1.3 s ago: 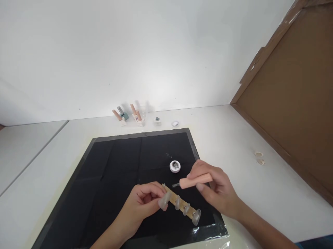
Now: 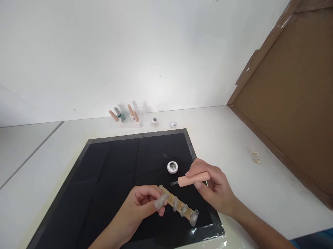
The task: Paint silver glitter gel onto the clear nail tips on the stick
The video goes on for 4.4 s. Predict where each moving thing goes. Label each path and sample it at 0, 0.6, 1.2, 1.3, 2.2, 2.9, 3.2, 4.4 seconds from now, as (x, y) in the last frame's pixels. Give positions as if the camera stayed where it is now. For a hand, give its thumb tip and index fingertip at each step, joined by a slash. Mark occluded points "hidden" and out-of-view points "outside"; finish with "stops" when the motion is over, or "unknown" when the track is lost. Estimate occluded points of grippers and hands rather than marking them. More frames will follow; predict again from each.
peach-handled nail brush: (193, 178) (194, 176) (196, 177) (198, 177) (203, 174) (203, 175) (201, 176) (198, 176)
clear nail tip on a small holder: (161, 201) (162, 194) (157, 195) (158, 198) (171, 200) (170, 196) stops
left hand: (166, 200)/(165, 208) (163, 193)/(164, 201) (160, 201)/(160, 200) (161, 203)/(163, 202) (172, 204)/(172, 200) (173, 200)/(172, 194) (173, 200)/(172, 195) (176, 204)/(175, 206)
right hand: (192, 187)/(185, 187) (195, 176)/(187, 179) (197, 176)/(190, 179) (199, 177)/(192, 180) (203, 175)/(198, 178) (202, 174)/(197, 177) (200, 174)/(196, 179) (198, 174)/(192, 180)

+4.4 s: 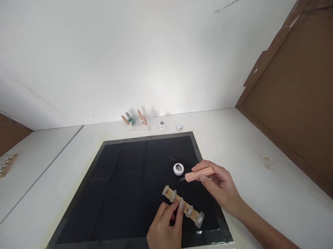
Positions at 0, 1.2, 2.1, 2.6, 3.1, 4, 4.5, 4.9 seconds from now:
peach-handled nail brush: (198, 174) (193, 164) (184, 164) (184, 161) (188, 159) (184, 182) (183, 177) (189, 160)
clear nail tip on a small holder: (181, 204) hidden (154, 169) (156, 171) (156, 171) (169, 196) (170, 201) (165, 187)
right hand: (198, 173)/(193, 178) (194, 165)/(187, 168) (184, 165)/(179, 165) (184, 160)/(179, 165) (189, 155)/(185, 159) (182, 183)/(179, 183) (181, 176)/(180, 182) (188, 161)/(183, 163)

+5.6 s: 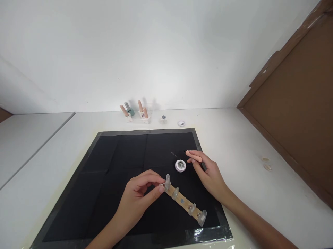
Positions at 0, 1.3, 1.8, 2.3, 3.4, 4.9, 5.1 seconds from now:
peach-handled nail brush: (193, 156) (194, 163) (189, 168) (189, 166) (189, 158) (182, 158) (181, 158)
small white jar of silver glitter gel: (181, 166) (181, 171) (181, 170) (180, 170) (177, 163) (175, 163) (174, 162)
right hand: (193, 160)/(187, 152) (193, 163)/(188, 164) (189, 170)/(183, 174) (187, 167)/(182, 172) (190, 165)/(182, 161) (181, 164)/(177, 165) (180, 164)/(176, 164)

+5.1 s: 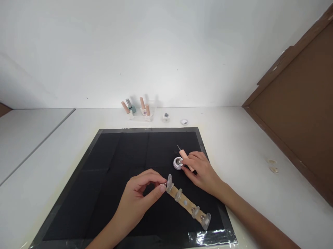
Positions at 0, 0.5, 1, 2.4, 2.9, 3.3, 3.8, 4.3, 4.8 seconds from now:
peach-handled nail brush: (186, 159) (181, 158) (186, 160) (188, 157) (186, 156) (197, 149) (194, 149) (206, 160) (201, 165)
small white jar of silver glitter gel: (178, 163) (177, 162) (178, 166) (184, 160) (183, 159) (186, 157) (189, 161) (188, 169) (188, 169)
right hand: (184, 165)/(180, 165) (184, 164)/(178, 165) (185, 168)/(181, 166) (191, 161)/(183, 159) (189, 160)/(181, 160) (196, 154)/(192, 149) (189, 166)/(187, 152) (204, 160)/(200, 162) (199, 166)/(193, 168)

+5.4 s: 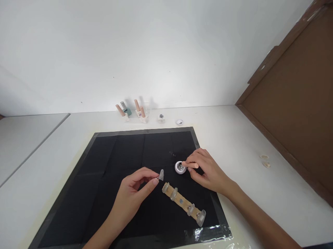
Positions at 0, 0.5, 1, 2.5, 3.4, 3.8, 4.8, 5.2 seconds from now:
peach-handled nail brush: (189, 165) (191, 156) (195, 159) (192, 185) (196, 178) (193, 182) (198, 180) (197, 181)
clear nail tip on a small holder: (161, 175) (162, 175) (165, 181) (168, 186) (169, 183) (167, 184) (168, 186) (168, 187)
left hand: (157, 179)/(160, 179) (158, 179)/(160, 180) (162, 180)/(165, 182) (167, 185)/(170, 185) (166, 182)/(170, 189) (167, 182)/(170, 188) (168, 184)/(170, 187) (169, 186)/(171, 189)
right hand: (191, 167)/(185, 168) (191, 154)/(190, 158) (197, 156)/(192, 157) (197, 188)/(190, 188) (196, 180)/(192, 180) (194, 185)/(190, 187) (199, 184)/(193, 189) (199, 184)/(194, 190)

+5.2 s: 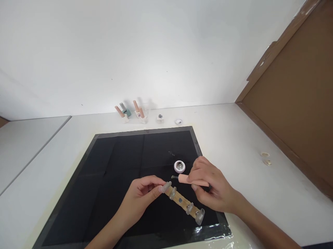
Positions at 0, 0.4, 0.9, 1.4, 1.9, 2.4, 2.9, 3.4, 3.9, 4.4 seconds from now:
peach-handled nail brush: (193, 180) (191, 181) (192, 180) (190, 187) (193, 182) (194, 174) (192, 171) (194, 165) (195, 159) (195, 158)
right hand: (195, 182)/(189, 189) (194, 182)/(188, 188) (195, 183)/(188, 188) (194, 187)/(189, 195) (194, 185)/(189, 185) (195, 174)/(190, 174) (194, 167)/(189, 171) (194, 166)/(191, 166) (198, 160)/(193, 160) (198, 159)/(193, 161)

